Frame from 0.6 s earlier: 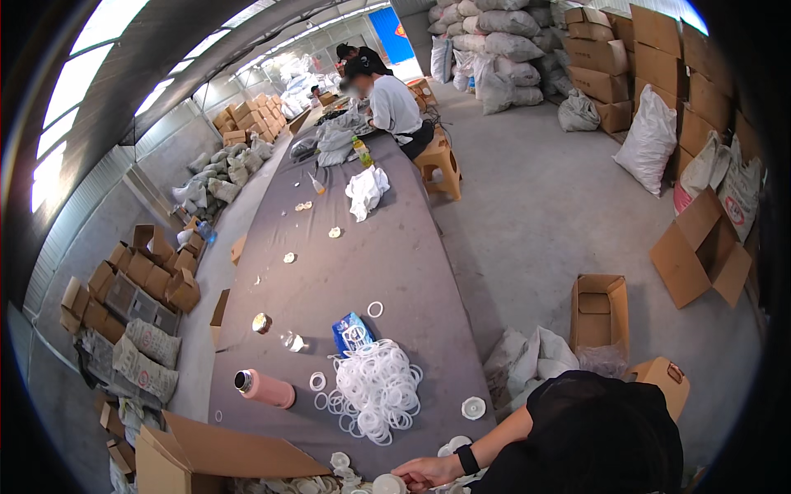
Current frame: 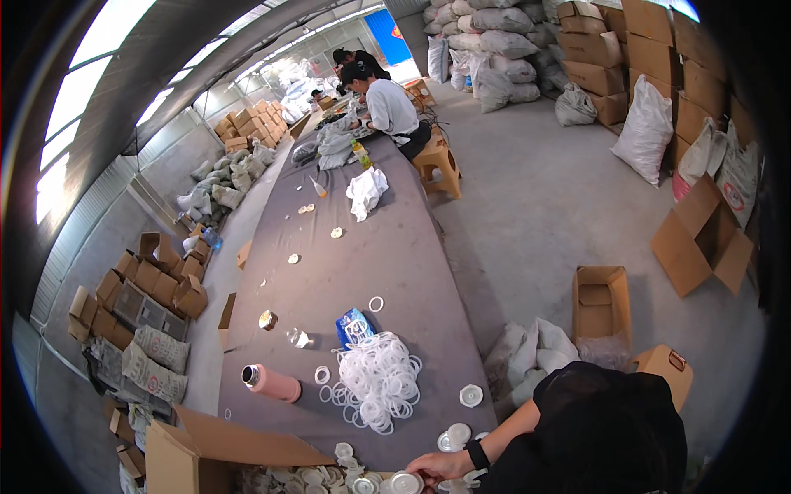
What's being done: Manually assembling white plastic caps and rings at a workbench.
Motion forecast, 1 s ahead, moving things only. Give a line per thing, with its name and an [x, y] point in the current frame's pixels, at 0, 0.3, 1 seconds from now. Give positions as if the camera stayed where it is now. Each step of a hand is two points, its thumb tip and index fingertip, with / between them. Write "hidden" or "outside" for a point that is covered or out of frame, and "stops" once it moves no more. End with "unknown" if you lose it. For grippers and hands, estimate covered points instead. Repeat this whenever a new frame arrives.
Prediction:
white plastic cap: [407, 483] outside [446, 458]
left hand: [410, 482]/[401, 470] [426, 492]/[433, 491] [407, 466]/[406, 468]
right hand: [407, 468]/[406, 479] [428, 490]/outside [441, 453]/[442, 449]

